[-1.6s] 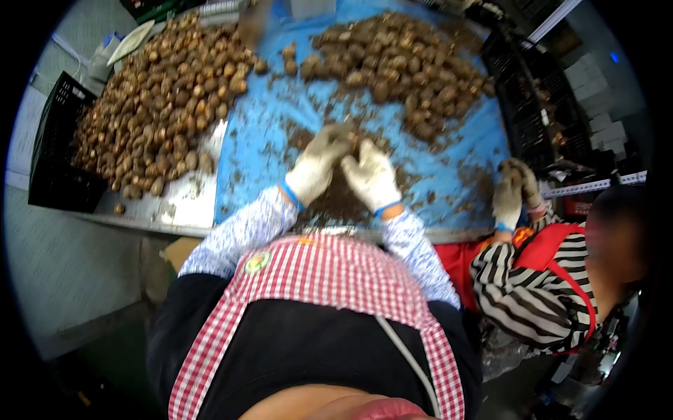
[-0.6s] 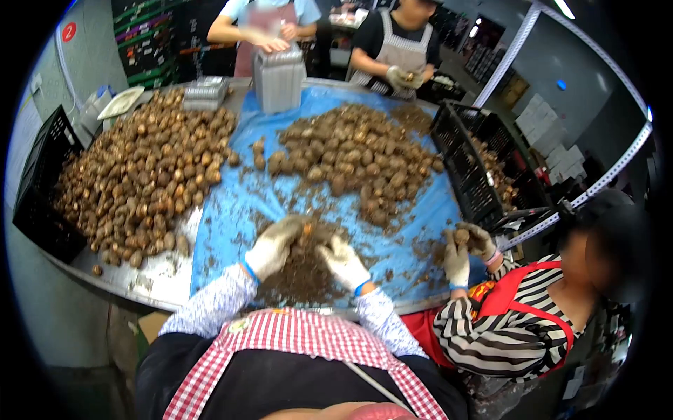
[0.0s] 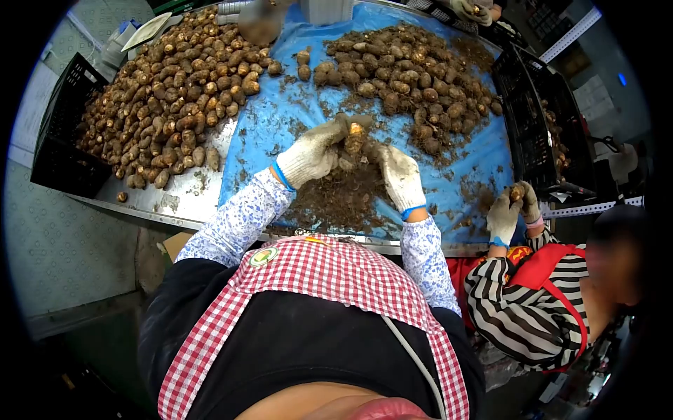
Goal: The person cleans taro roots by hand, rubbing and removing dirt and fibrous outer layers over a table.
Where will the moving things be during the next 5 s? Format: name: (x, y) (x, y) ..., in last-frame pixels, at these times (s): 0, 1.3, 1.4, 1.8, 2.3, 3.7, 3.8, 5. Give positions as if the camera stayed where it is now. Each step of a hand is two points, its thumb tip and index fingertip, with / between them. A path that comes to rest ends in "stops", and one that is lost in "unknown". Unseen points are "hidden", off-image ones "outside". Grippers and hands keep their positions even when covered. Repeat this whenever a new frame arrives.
taro root with orange tip: (354, 141) (354, 145) (356, 144) (353, 144) (359, 149) (363, 148) (365, 151) (373, 157)
left hand: (343, 119)/(365, 121) (349, 134)/(362, 127) (351, 133)/(363, 128) (344, 134)/(359, 127) (349, 136)/(361, 125) (357, 137)/(370, 132) (356, 135)/(368, 131) (369, 149)/(380, 138)
right hand: (377, 155)/(383, 147) (378, 151)/(385, 150) (376, 152)/(382, 147) (377, 156)/(382, 164) (375, 149)/(377, 135) (384, 159)/(388, 163) (386, 160)/(391, 160) (373, 170)/(380, 160)

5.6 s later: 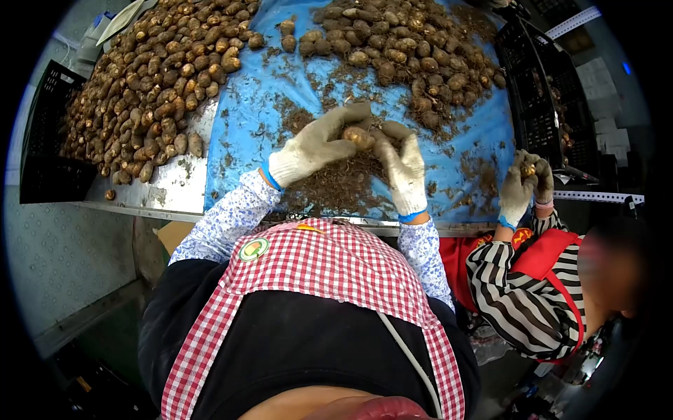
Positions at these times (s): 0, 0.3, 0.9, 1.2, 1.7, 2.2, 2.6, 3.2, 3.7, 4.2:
taro root with orange tip: (357, 138) (348, 148) hidden hidden hidden hidden hidden hidden hidden hidden
hairy dirt-covered taro root: (430, 120) (430, 120) (422, 109) (381, 120) (355, 129) (346, 134) (358, 135) (363, 135) (372, 146) (362, 133)
left hand: (358, 145)/(364, 110) (354, 153)/(360, 120) (196, 54)/(207, 46) (347, 107)/(360, 108) (340, 120)/(360, 124) (326, 117)/(356, 118) (351, 131)/(354, 111) (349, 134)/(353, 124) (340, 121)/(340, 111) (357, 140)/(364, 117)
right hand: (375, 145)/(381, 128) (362, 148)/(368, 147) (416, 119)/(431, 113) (386, 126)/(383, 106) (361, 123)/(360, 116) (368, 134)/(368, 118) (379, 139)/(376, 130) (361, 145)/(357, 135) (392, 157)/(370, 125) (369, 144)/(376, 116)

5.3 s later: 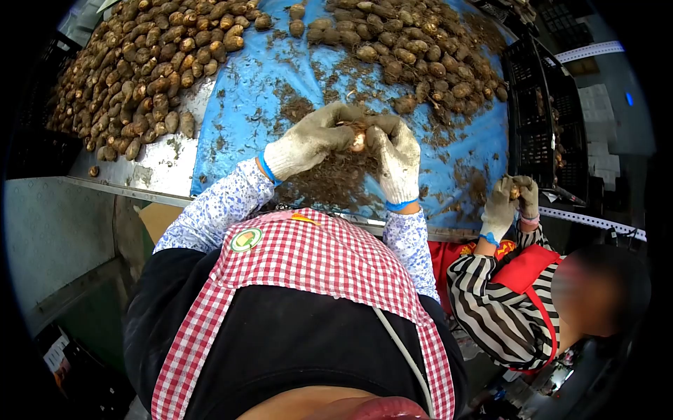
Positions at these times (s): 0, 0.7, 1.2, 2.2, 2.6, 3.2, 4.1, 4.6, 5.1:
hairy dirt-covered taro root: (356, 138) (355, 135) (365, 160) (358, 147) (358, 153) (361, 148) (354, 150) (346, 138) (353, 146)
left hand: (345, 146)/(358, 132) (343, 123)/(358, 116) (366, 166)/(370, 148) (350, 154)/(366, 127) (358, 164)/(362, 122) (365, 177)/(368, 115) (362, 172)/(363, 116) (345, 140)/(346, 109) (350, 145)/(355, 121)
right hand: (373, 131)/(374, 125) (370, 138)/(373, 125) (384, 122)/(388, 120) (369, 152)/(371, 136) (388, 136)/(393, 135) (385, 140)/(389, 139) (379, 154)/(377, 149) (361, 158)/(362, 155) (375, 156)/(377, 147)

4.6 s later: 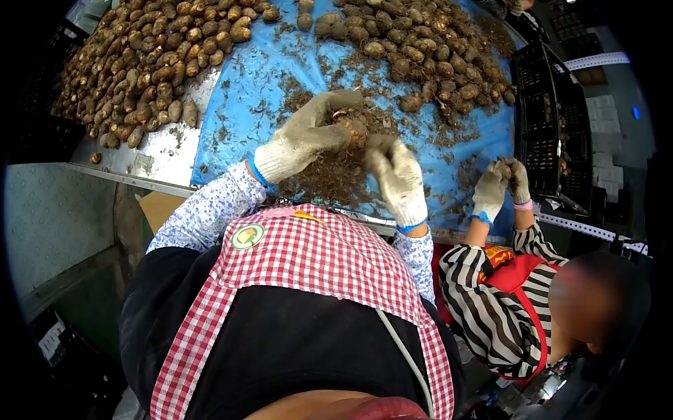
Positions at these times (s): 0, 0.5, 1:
left hand: (350, 132)/(353, 101) (355, 138)/(361, 115) (331, 150)/(360, 110)
right hand: (365, 152)/(367, 149) (379, 150)/(382, 142) (377, 147)/(382, 144)

